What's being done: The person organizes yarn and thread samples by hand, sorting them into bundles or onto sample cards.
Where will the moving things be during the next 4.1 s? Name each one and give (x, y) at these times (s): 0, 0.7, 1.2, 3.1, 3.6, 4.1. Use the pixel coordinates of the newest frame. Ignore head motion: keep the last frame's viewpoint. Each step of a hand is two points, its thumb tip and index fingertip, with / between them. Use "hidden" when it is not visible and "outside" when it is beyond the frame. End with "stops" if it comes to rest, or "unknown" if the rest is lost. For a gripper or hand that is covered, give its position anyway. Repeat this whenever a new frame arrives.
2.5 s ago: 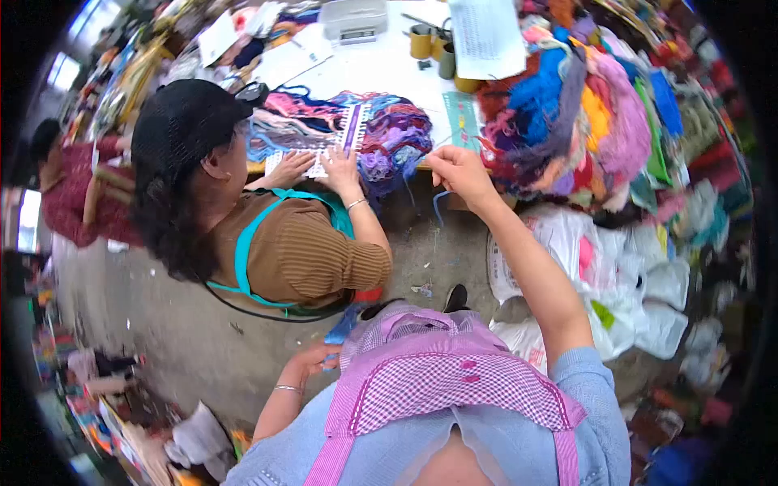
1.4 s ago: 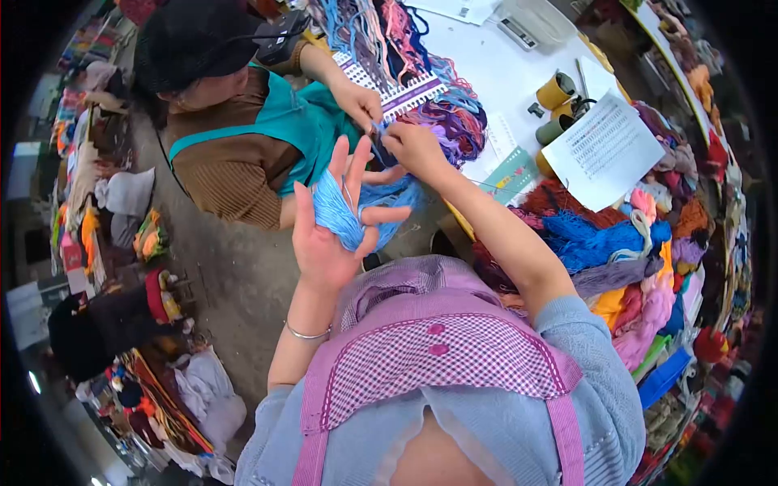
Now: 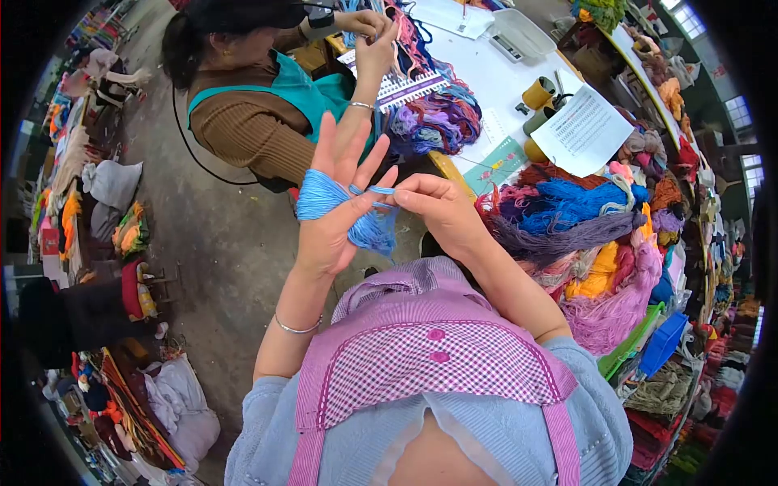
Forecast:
light blue yarn skein: (338, 204) hidden hidden (325, 216) hidden hidden

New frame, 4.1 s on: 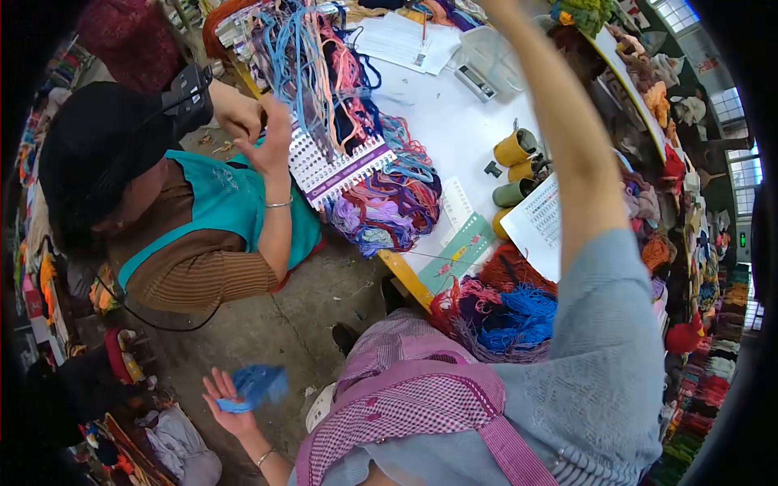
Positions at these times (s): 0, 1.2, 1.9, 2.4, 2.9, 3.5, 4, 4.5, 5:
light blue yarn skein: hidden (308, 357) (300, 363) (296, 366) (305, 356) (345, 442) (334, 442) (327, 433) (327, 435)

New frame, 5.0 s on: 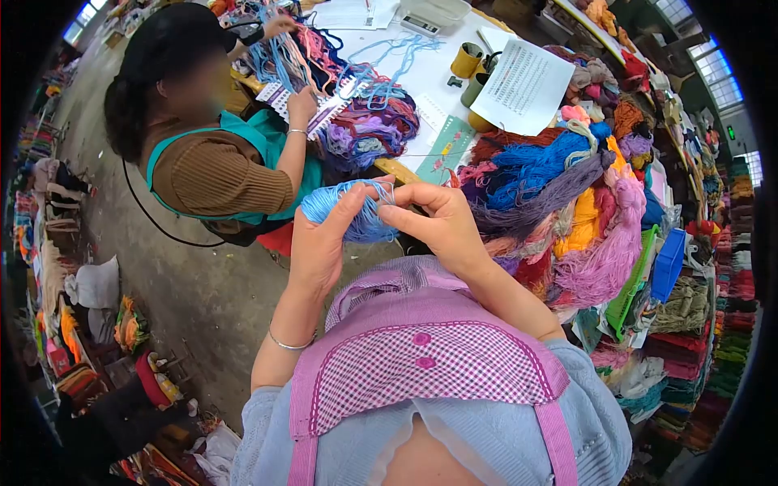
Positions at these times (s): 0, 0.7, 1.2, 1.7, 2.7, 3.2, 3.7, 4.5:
light blue yarn skein: (345, 209) (319, 235) (281, 335) (306, 358) (359, 185) (374, 204) (370, 199) (370, 197)
left hand: (359, 189)/(376, 189) (267, 229)/(269, 248) (249, 379)/(251, 386) (278, 357)/(281, 365) (347, 171)/(378, 160) (392, 192)/(400, 185) (389, 187)/(398, 179) (395, 188)/(400, 178)
right hand: (389, 214)/(382, 209) (432, 187)/(436, 195) outside/(480, 4) outside (386, 190)/(383, 191) (419, 206)/(409, 202) (424, 197)/(413, 191) (417, 199)/(410, 192)

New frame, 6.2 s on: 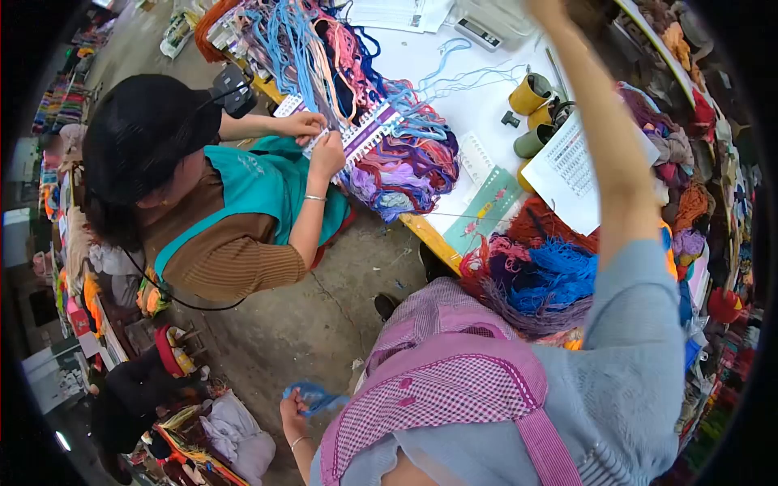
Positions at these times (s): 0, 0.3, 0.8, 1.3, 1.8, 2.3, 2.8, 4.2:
light blue yarn skein: (311, 397) (343, 331) (373, 321) (447, 375) (496, 336) (524, 358) (587, 305) (614, 290)
pink yarn skein: (622, 352) (622, 352) (622, 352) (622, 352) (622, 352) (622, 352) (622, 352) (573, 419)
printed paper sheet: (569, 173) (569, 173) (569, 173) (569, 173) (569, 173) (569, 173) (569, 173) (489, 159)
left hand: (295, 390)/(295, 394) (322, 354)/(324, 352) (354, 363)/(368, 361) (455, 457)/(462, 447) (503, 396)/(513, 379) (573, 375)/(573, 378) (557, 318)/(559, 321) (479, 187)/(470, 183)
right hand: outside (404, 161)/(403, 159) (396, 382)/(397, 364) (461, 420)/(466, 411) (505, 417)/(534, 349) (519, 399)/(563, 367) (644, 240)/(668, 238) (633, 440)/(644, 384)

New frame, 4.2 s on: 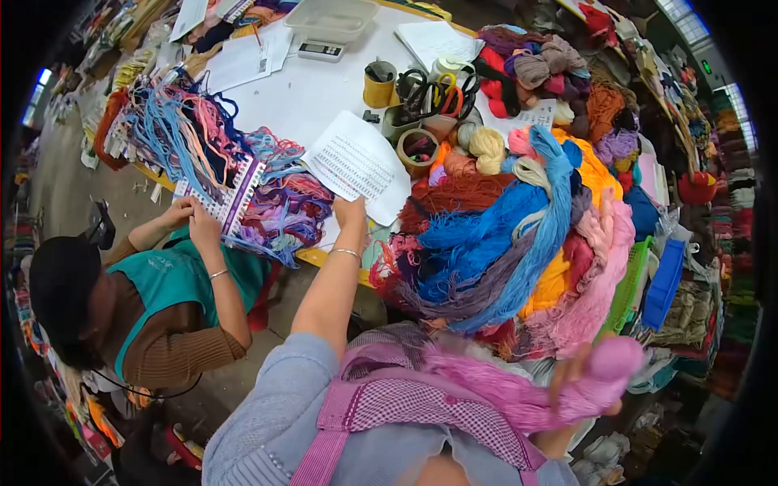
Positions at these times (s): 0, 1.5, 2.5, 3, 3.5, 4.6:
pink yarn skein: (553, 389) (405, 297) (368, 339) (345, 374) (330, 368) (299, 356)
printed paper sheet: (357, 165) (331, 121) stops
left hand: (360, 195)/(352, 195) (400, 360)/(407, 348) (336, 439)/(315, 419) (291, 478)/(385, 401) (305, 456)/(375, 391) (327, 430)/(343, 406)
right hand: (619, 405)/(609, 329) (413, 364)/(404, 319) (379, 415)/(375, 420) (374, 457)/(411, 456) (369, 424)/(372, 411) (354, 427)/(345, 416)

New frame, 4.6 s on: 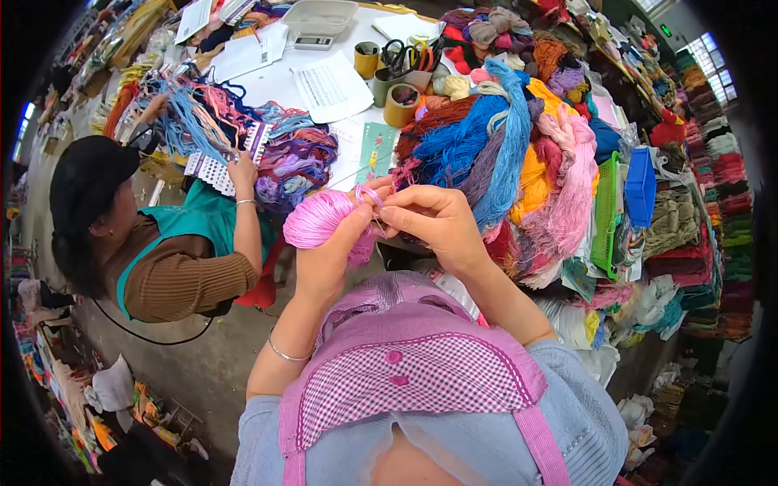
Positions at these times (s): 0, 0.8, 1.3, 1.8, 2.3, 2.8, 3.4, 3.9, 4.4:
pink yarn skein: (326, 224) (280, 227) (309, 283) (325, 373) (325, 287) (323, 266) (326, 251) (316, 198) (299, 202)
printed paper sheet: (332, 89) (332, 89) (332, 89) (332, 89) (326, 80) (331, 72) (470, 63) (454, 66) (454, 66)
left hand: (369, 205)/(380, 188) (311, 203)/(326, 189) (299, 342)/(303, 349) (331, 355)/(335, 357) (335, 332)/(337, 338) (320, 297)/(328, 303) (325, 263)/(336, 271) (269, 181)/(318, 145) (311, 179)/(332, 165)
right hand: (392, 215)/(382, 212) (337, 213)/(332, 209) (294, 9)/(305, 10) (219, 38)/(225, 39) (315, 92)/(315, 92) (354, 69)/(356, 69) (504, 70)/(510, 70) (346, 193)/(342, 197) (339, 193)/(335, 195)

